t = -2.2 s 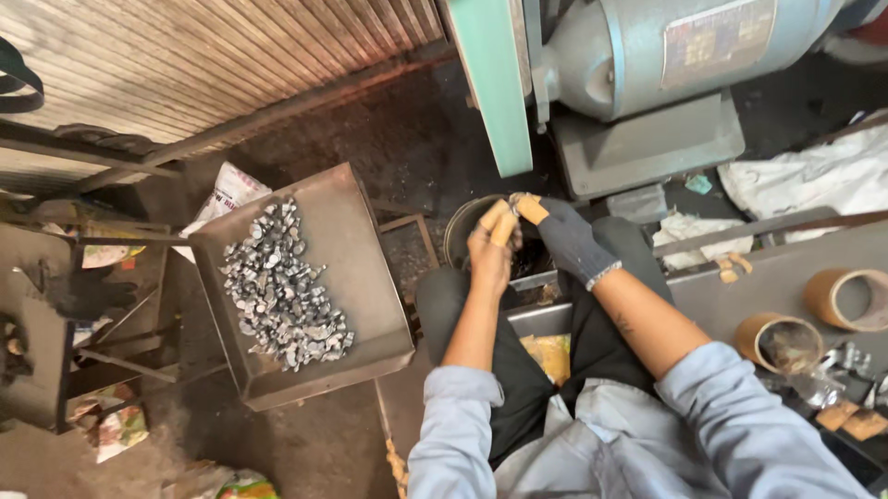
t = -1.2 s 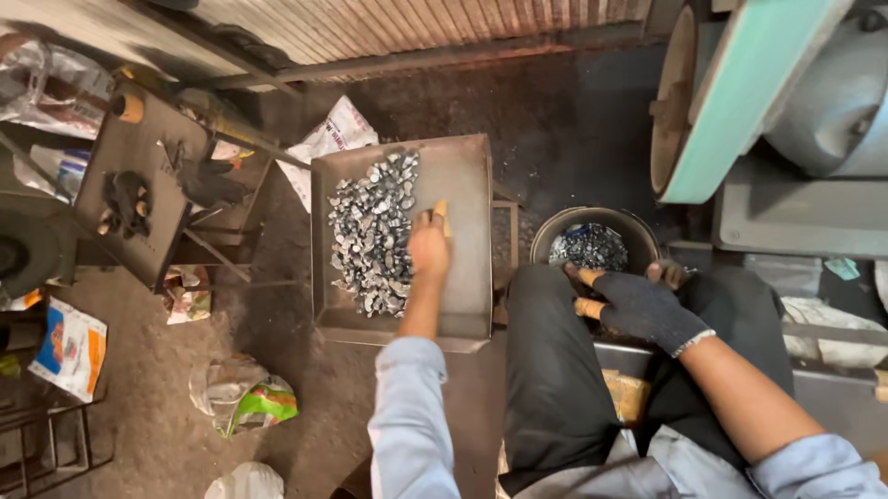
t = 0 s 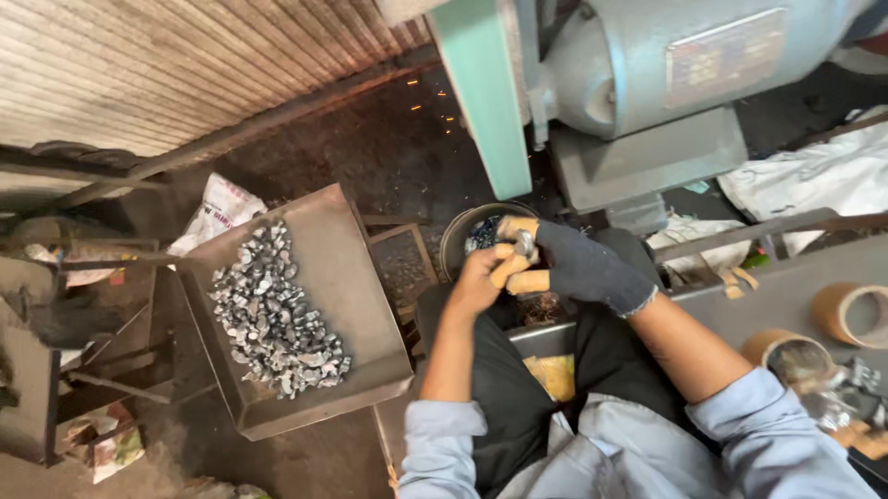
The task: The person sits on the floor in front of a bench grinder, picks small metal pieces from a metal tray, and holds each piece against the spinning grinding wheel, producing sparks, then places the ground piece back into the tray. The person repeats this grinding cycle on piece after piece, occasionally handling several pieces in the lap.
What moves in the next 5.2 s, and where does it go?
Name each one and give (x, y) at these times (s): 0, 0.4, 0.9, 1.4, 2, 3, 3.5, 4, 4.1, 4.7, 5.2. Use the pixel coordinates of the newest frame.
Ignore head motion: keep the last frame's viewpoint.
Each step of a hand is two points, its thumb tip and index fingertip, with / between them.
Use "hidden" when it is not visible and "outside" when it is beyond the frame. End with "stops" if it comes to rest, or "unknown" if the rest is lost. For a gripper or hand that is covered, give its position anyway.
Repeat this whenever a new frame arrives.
small shiny metal piece: (524, 245) (526, 247) (500, 232) (507, 206) (506, 209) hidden hidden hidden hidden hidden hidden
small shiny metal piece: hidden hidden hidden hidden hidden hidden (534, 260) (511, 206) (515, 203) (535, 228) (486, 215)
left hand: (540, 255)/(547, 252) (521, 246)/(508, 223) (508, 234)/(498, 223) (531, 227)/(534, 226) (502, 208)/(499, 196) (348, 276)/(342, 258) (521, 270)/(528, 251) (511, 226)/(518, 220) (500, 228)/(504, 224) (528, 254)/(510, 227) (496, 229)/(490, 212)
right hand: (518, 283)/(507, 240) (530, 225)/(516, 230) (501, 256)/(491, 245) (511, 210)/(513, 220) (515, 214)/(500, 211) (490, 308)/(485, 273) (536, 271)/(522, 259) (493, 219)/(495, 215) (488, 211)/(495, 217) (526, 246)/(516, 243) (492, 261)/(480, 225)

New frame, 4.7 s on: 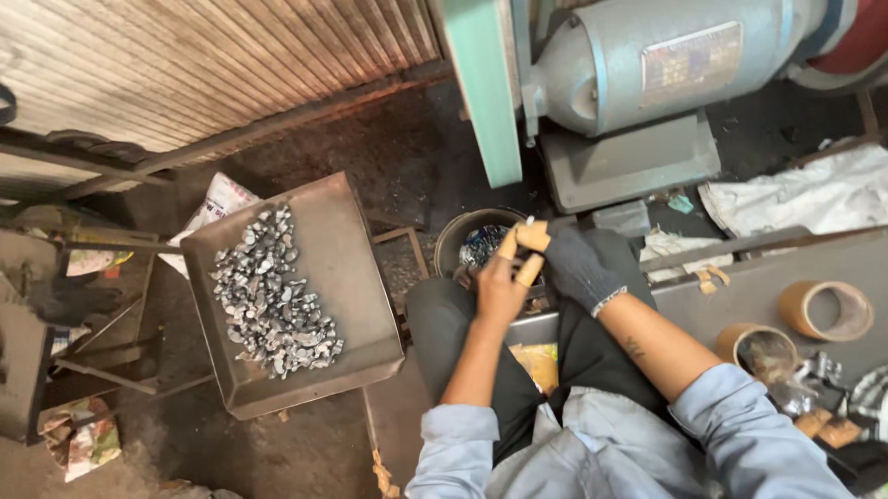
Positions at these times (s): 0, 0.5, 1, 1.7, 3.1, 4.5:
small shiny metal piece: (527, 223) (482, 210) (502, 204) (498, 200) hidden hidden
small shiny metal piece: hidden hidden hidden hidden (531, 273) (481, 203)
left hand: (520, 248)/(504, 222) (491, 225)/(486, 210) (525, 223)/(524, 221) (495, 205)/(491, 194) (533, 272)/(546, 272) (470, 219)/(473, 207)
right hand: (518, 237)/(509, 235) (486, 250)/(476, 218) (509, 206)/(514, 212) (503, 210)/(492, 210) (536, 267)/(527, 284) (471, 231)/(461, 205)

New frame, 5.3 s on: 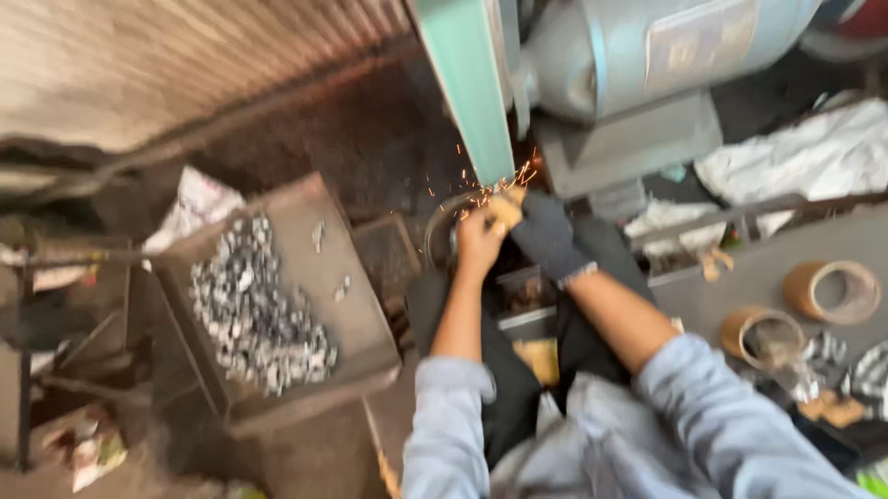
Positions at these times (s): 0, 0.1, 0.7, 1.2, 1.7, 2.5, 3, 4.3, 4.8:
small shiny metal piece: (498, 197) (500, 194) (476, 192) hidden hidden hidden hidden hidden hidden
small shiny metal piece: (318, 236) (318, 236) (318, 236) (408, 246) (508, 258) (508, 221) (509, 217) (509, 198) (480, 193)
left hand: (516, 215)/(510, 205) (512, 206)/(503, 201) (448, 193)/(443, 180) (343, 220)/(324, 203) (503, 253)/(506, 238) (515, 230)/(520, 229) (496, 221)/(483, 200) (508, 206)/(505, 192) (451, 192)/(454, 182)
right hand: (490, 203)/(494, 202) (488, 207)/(500, 199) (466, 211)/(456, 196) (469, 293)/(468, 260) (522, 263)/(509, 256) (493, 247)/(484, 214) (506, 214)/(491, 212) (498, 204)/(499, 191) (476, 206)/(459, 189)

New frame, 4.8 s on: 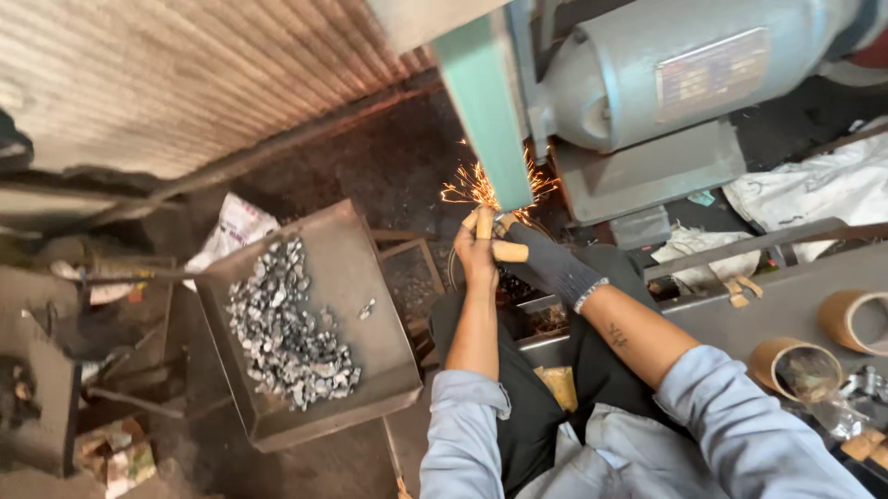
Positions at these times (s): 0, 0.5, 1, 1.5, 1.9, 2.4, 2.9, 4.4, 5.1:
small shiny metal piece: (368, 309) (449, 304) (548, 297) (519, 217) (534, 252) (523, 239) (521, 249) (487, 240) hidden
left hand: (471, 218)/(475, 209) (398, 304)/(387, 285) (528, 292)/(536, 278) (523, 241)/(536, 240) (540, 262)/(546, 263) (515, 245)/(505, 224) (533, 253)/(522, 249) (447, 258)/(423, 237) (526, 270)/(515, 250)
right hand: (494, 232)/(478, 216) (495, 320)/(490, 285) (554, 297)/(541, 277) (510, 232)/(508, 228) (516, 270)/(515, 258) (528, 234)/(510, 234) (524, 259)/(524, 242) (508, 268)/(516, 235) (547, 261)/(532, 257)

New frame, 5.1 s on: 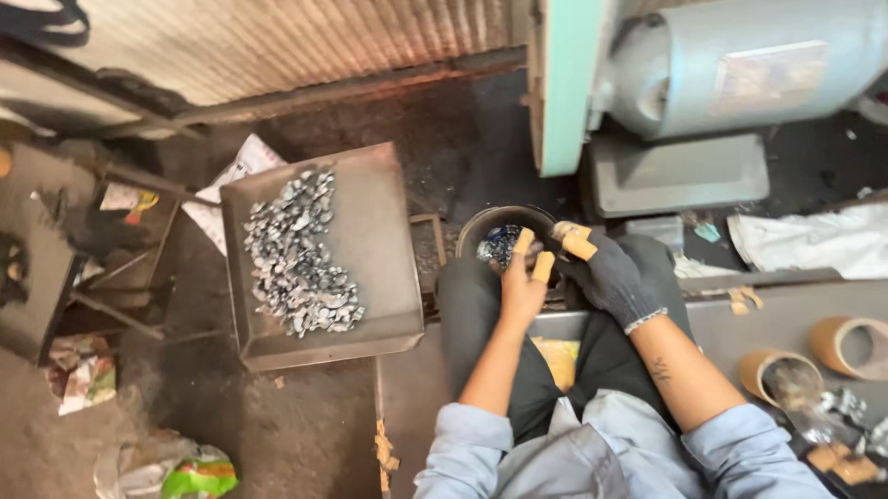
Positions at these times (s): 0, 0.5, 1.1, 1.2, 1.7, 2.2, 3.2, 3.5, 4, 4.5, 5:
small shiny metal piece: (534, 252) (542, 198) (562, 219) (552, 233) (531, 217) (541, 201) (512, 195) hidden hidden hidden hidden
small shiny metal piece: hidden hidden hidden hidden hidden hidden hidden hidden (535, 244) (543, 198) (550, 241)
left hand: (542, 249)/(534, 230) (536, 219)/(543, 222) (540, 237)/(526, 212) (547, 236)/(536, 213) (537, 227)/(535, 213) (558, 227)/(561, 229) (485, 208)/(470, 188) (351, 254)/(342, 239) (517, 254)/(522, 241) (539, 218)/(546, 217) (553, 253)/(552, 252)
right hand: (567, 239)/(552, 235) (525, 204)/(524, 200) (551, 231)/(549, 229) (561, 212)/(545, 216) (532, 233)/(526, 219) (543, 197)/(542, 207) (519, 226)/(512, 203) (506, 286)/(511, 250) (542, 244)/(535, 237) (526, 214)/(527, 211) (553, 244)/(558, 222)

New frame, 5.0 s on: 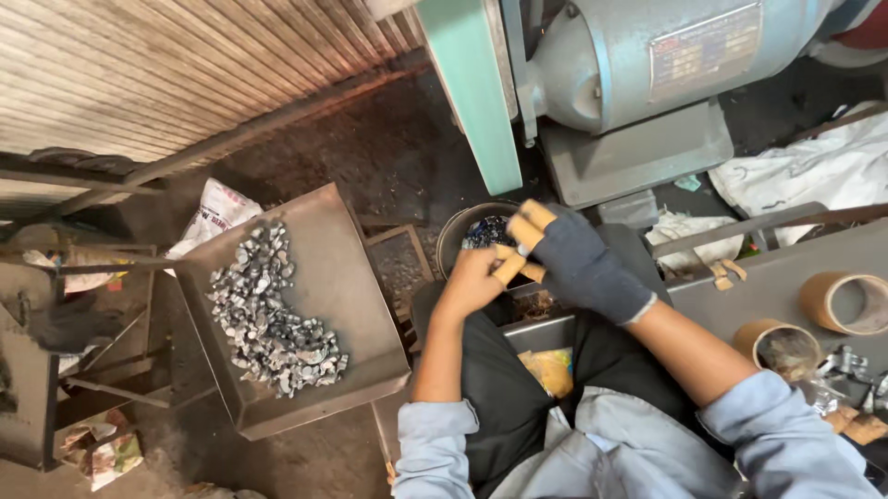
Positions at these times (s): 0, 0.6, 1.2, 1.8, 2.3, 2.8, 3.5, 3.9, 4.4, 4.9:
small shiny metal piece: (522, 247) (474, 205) (504, 202) (508, 210) (466, 206) hidden hidden hidden hidden hidden
small shiny metal piece: hidden hidden hidden hidden hidden hidden (521, 218) (503, 210) (520, 245) (496, 227)
left hand: (529, 255)/(528, 253) (473, 226)/(472, 210) (524, 226)/(525, 227) (513, 209)/(514, 197) (453, 222)/(440, 202) (354, 312)/(353, 308) (526, 238)/(535, 238) (504, 220)/(510, 218) (517, 244)/(501, 222) (506, 232)/(501, 224)
right hand: (522, 255)/(523, 230) (477, 249)/(467, 211) (507, 209)/(509, 216) (512, 213)/(499, 207) (481, 244)/(460, 221) (484, 303)/(482, 272) (524, 252)/(503, 237) (489, 221)/(493, 225) (523, 224)/(510, 229) (502, 241)/(491, 234)

